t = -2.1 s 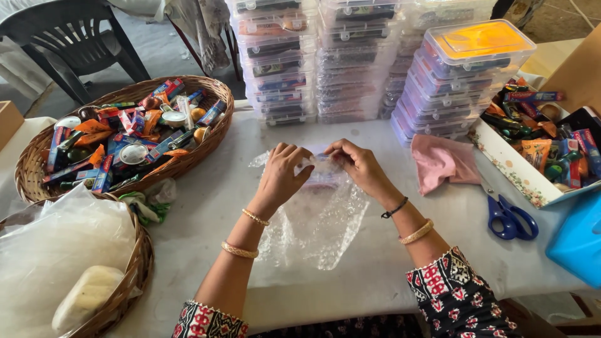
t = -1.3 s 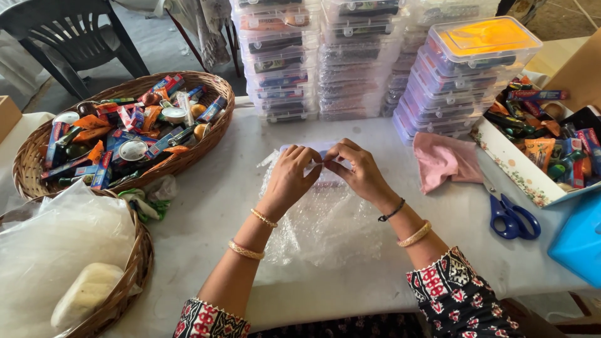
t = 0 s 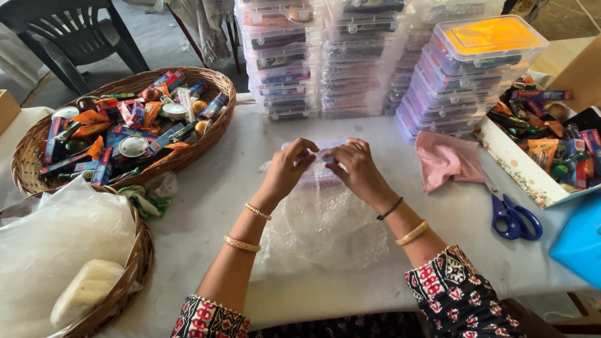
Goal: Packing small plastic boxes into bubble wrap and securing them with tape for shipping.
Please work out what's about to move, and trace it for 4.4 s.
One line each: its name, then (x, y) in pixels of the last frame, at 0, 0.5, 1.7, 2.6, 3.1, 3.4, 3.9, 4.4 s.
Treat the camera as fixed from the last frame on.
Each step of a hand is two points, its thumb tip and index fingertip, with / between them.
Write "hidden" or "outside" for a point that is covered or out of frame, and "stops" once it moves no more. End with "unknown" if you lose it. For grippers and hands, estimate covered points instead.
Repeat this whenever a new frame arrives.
bubble wrap sheet: (324, 214) (324, 215) (320, 208) (317, 210) (316, 205) (309, 209) (321, 209) (313, 183)
left hand: (316, 160)/(313, 148) (316, 163)/(311, 156) (317, 166)/(313, 157) (322, 166)/(320, 158) (309, 154)/(304, 147) (320, 161)/(316, 157) (290, 154)/(288, 152) (272, 141)/(261, 124)
right hand: (326, 166)/(325, 153) (333, 159)/(337, 152) (339, 148)/(341, 152) (332, 162)/(332, 153) (342, 155)/(344, 149) (333, 167)/(333, 146) (368, 140)/(364, 141) (378, 136)/(381, 133)

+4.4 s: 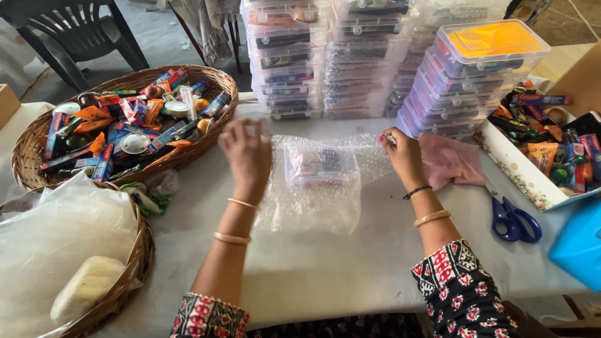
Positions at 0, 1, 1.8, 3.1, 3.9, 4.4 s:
bubble wrap sheet: (315, 183) (332, 204) (330, 177) (324, 165) (323, 173) (342, 200)
left hand: (274, 140)/(264, 123) (324, 167)/(311, 171) (330, 143)/(332, 130) (349, 166)/(355, 128) (329, 146)/(321, 116) (309, 142)/(303, 142)
right hand: (380, 137)/(382, 135) (357, 155)/(363, 142) (354, 156)/(360, 154) (349, 156)/(352, 143) (361, 150)/(355, 142) (376, 139)/(372, 142)

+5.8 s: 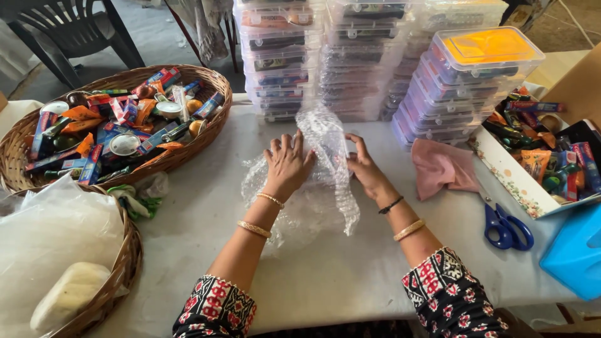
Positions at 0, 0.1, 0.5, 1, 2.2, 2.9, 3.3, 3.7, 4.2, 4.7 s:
bubble wrap sheet: (308, 183) (307, 183) (278, 190) (304, 200) (304, 200) (304, 189) (304, 191) (310, 188) (306, 183) (311, 181)
clear plastic box of toiletries: (317, 164) (337, 155) (388, 125) (320, 149) (310, 167) (308, 179) (308, 179) (309, 172) stops
left hand: (314, 153)/(298, 131) (310, 150)/(294, 131) (283, 158)/(281, 149) (320, 165)/(322, 147) (281, 183)/(288, 150) (262, 146)/(265, 131) (304, 209)/(318, 158) (306, 198)/(315, 155) (307, 196)/(316, 152) (337, 228)/(350, 207)
right hand: (341, 160)/(346, 137) (354, 153)/(358, 131) (424, 125)/(426, 111) (364, 144)/(355, 132) (358, 143)/(341, 141) (357, 163)/(362, 147) (355, 178)/(358, 157) (368, 171)/(364, 158) (380, 197)/(380, 190) (373, 190)/(369, 185)

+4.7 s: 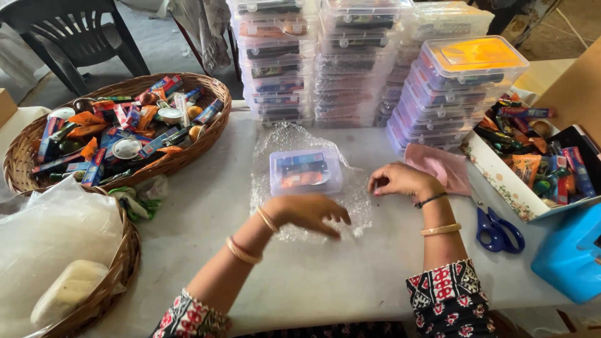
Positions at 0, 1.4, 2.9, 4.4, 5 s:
left hand: (335, 229)/(349, 209) (316, 189)/(311, 166) (296, 223)/(295, 220) (304, 166)/(317, 167) (305, 164)/(317, 166)
right hand: (372, 193)/(368, 188) (355, 158)/(357, 148) (319, 193)/(316, 169) (336, 167)/(341, 160) (367, 156)/(367, 149)

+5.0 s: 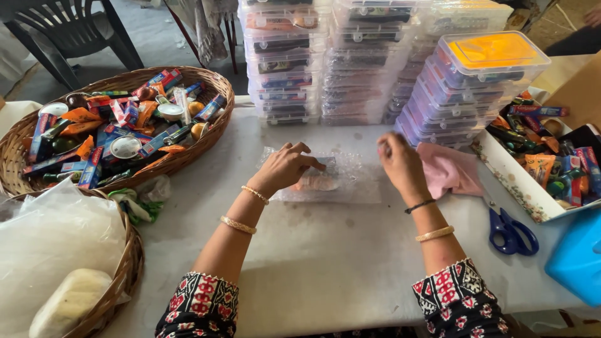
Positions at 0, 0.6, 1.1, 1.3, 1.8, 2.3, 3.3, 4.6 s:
left hand: (308, 165)/(322, 167) (271, 164)/(282, 159) (273, 200)/(270, 170) (264, 193)/(264, 171) (310, 173)/(305, 155) (311, 169)/(306, 157) (323, 189)/(319, 180) (320, 188)/(320, 175)
right hand: (373, 157)/(373, 149) (318, 179)/(314, 167) (315, 183)/(313, 167) (315, 183)/(313, 166) (317, 182)/(316, 167) (329, 178)/(323, 170) (355, 161)/(356, 154) outside

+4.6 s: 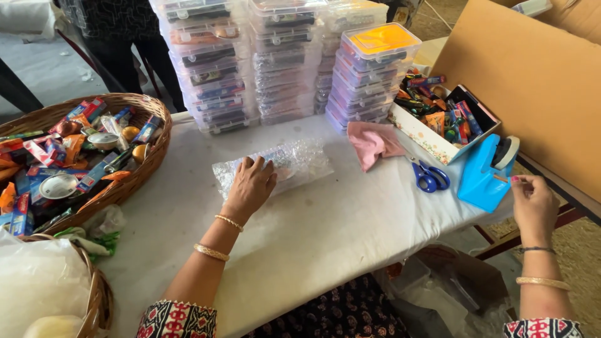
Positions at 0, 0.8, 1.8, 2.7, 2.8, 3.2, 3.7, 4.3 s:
strip of clear tape: (512, 172) (511, 170) (514, 172) (508, 177) (505, 178) (428, 184) (279, 157) (274, 158)
right hand: (512, 177)/(517, 183) (511, 172)/(512, 174) (516, 177)/(520, 178) (505, 185)/(509, 189) (502, 184)/(505, 188) (424, 187)/(428, 187) (278, 158)/(281, 154) (273, 159)/(279, 151)

